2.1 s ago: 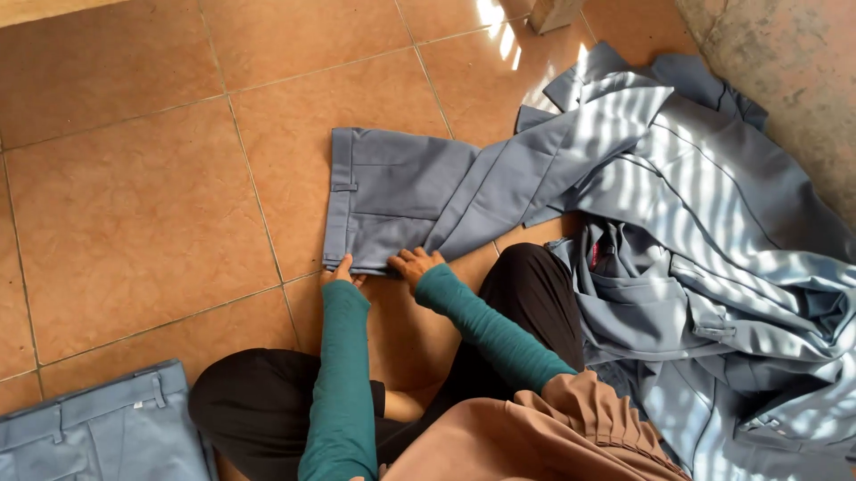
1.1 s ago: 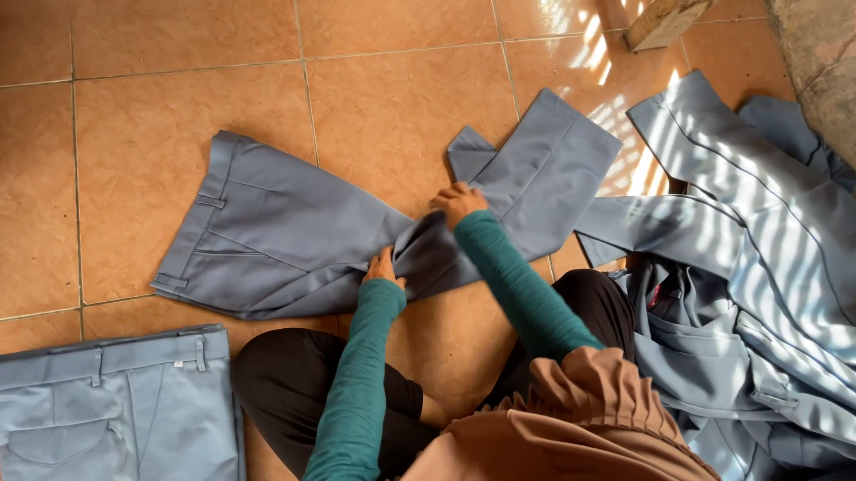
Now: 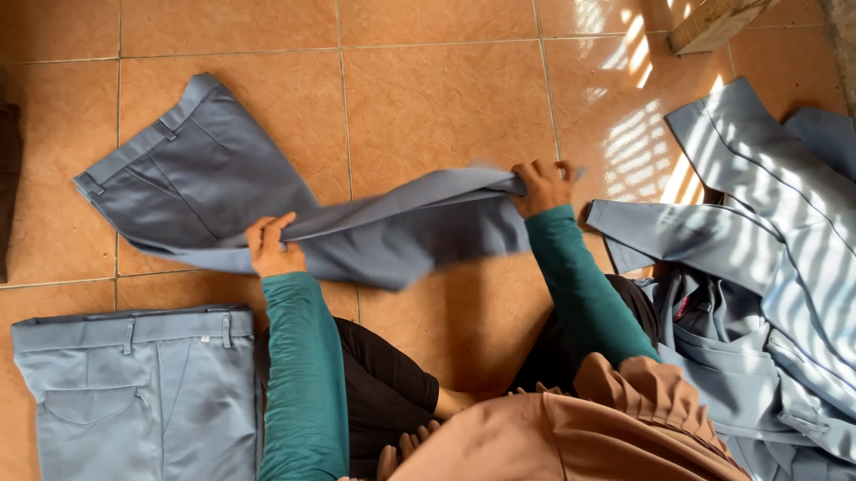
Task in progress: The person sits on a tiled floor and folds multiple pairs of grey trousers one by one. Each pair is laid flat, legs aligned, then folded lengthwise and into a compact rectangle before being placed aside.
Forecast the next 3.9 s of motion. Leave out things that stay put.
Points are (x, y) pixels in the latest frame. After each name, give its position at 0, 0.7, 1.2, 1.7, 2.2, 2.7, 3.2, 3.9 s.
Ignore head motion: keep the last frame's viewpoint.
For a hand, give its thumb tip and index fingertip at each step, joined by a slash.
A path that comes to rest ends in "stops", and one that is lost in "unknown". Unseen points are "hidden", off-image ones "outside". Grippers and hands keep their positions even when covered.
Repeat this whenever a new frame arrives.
grey trousers: (308, 234) (339, 225) (353, 211) (344, 197) (358, 200) (432, 201) (430, 198) (390, 195)
left hand: (286, 240)/(293, 220) (370, 243)/(371, 234) (415, 179)/(414, 171) (401, 144)/(396, 146) (413, 179)/(411, 161) (487, 234)/(484, 216) (502, 222)/(509, 215) (400, 239)/(388, 213)
right hand: (513, 194)/(516, 175) (556, 222)/(552, 213) (557, 225)/(566, 216) (589, 191)/(600, 185) (563, 208)/(589, 200) (695, 194)/(699, 189) (602, 165)/(632, 152) (513, 227)/(518, 214)

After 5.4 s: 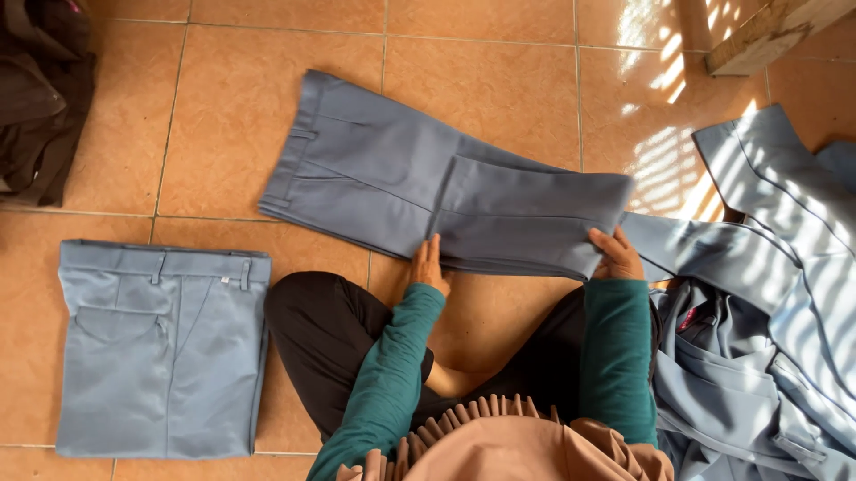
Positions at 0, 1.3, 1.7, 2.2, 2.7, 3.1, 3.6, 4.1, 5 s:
grey trousers: (435, 187) (473, 219) (467, 221) (447, 223) (447, 223) (448, 224) (454, 233) (461, 236) (472, 236)
left hand: (449, 278)/(436, 234) (393, 237)/(391, 233) (427, 235)/(419, 209) (431, 247)/(414, 226) (428, 249)/(415, 226) (427, 250)/(414, 228) (415, 257)/(387, 237) (422, 264)/(391, 264) (449, 273)/(434, 268)
right hand: (590, 229)/(611, 217) (505, 258)/(527, 235) (486, 253)/(498, 221) (508, 216)/(518, 197) (454, 206)/(460, 179) (446, 235)/(453, 207) (506, 256)/(523, 229) (466, 337)/(473, 276) (490, 271)/(494, 281)

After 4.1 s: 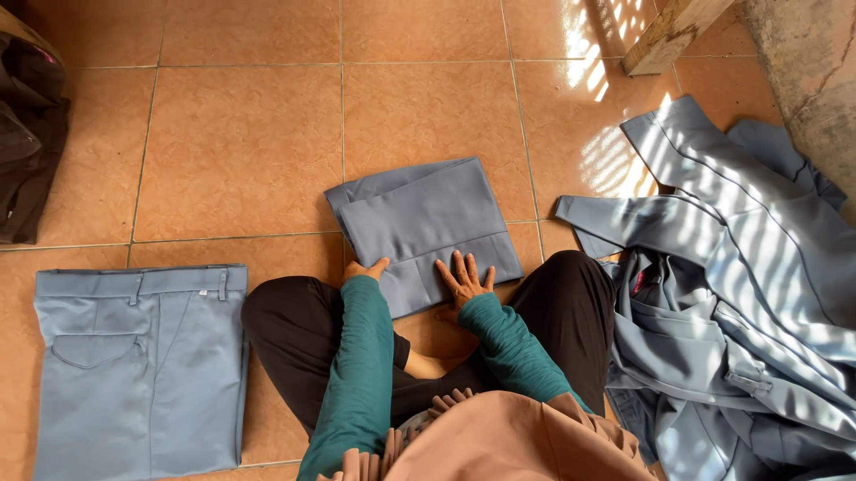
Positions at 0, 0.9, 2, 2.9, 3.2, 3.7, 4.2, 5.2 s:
grey trousers: (424, 231) (434, 228) (132, 307) (150, 365) stops
left hand: (390, 261)/(362, 266) (412, 258)/(399, 259) (83, 379)/(48, 381) (171, 436)/(155, 470) (181, 366)/(136, 373) (198, 329)/(157, 332) (298, 246)/(264, 232) (699, 297)/(705, 258)
right hand: (437, 320)/(437, 262) (453, 259)/(461, 271) (221, 190)/(233, 164) (232, 285)/(227, 264) (214, 302)/(199, 276) (209, 317)/(194, 287) (318, 242)/(320, 210) (706, 303)/(751, 292)

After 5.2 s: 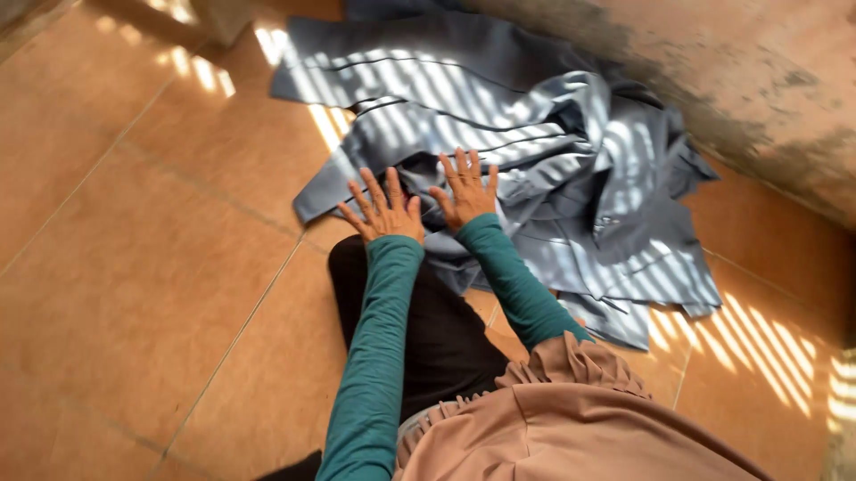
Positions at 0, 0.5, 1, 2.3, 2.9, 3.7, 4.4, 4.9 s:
grey trousers: (609, 167) (609, 167) (607, 146) (433, 135) (365, 169) (263, 264) (238, 259) (224, 271)
left hand: (417, 200)/(390, 172) (539, 214)/(533, 175) (526, 241)/(535, 190) (399, 240)/(337, 184) (168, 311)/(148, 273) (102, 436)/(61, 453) (187, 434)/(194, 436) (216, 432)/(204, 438)
right hand: (430, 191)/(442, 156) (592, 203)/(631, 174) (587, 202)/(608, 165) (419, 186)/(399, 179) (435, 156)/(414, 143) (238, 222)/(215, 206) (184, 368)/(175, 363) (87, 354)/(66, 343)

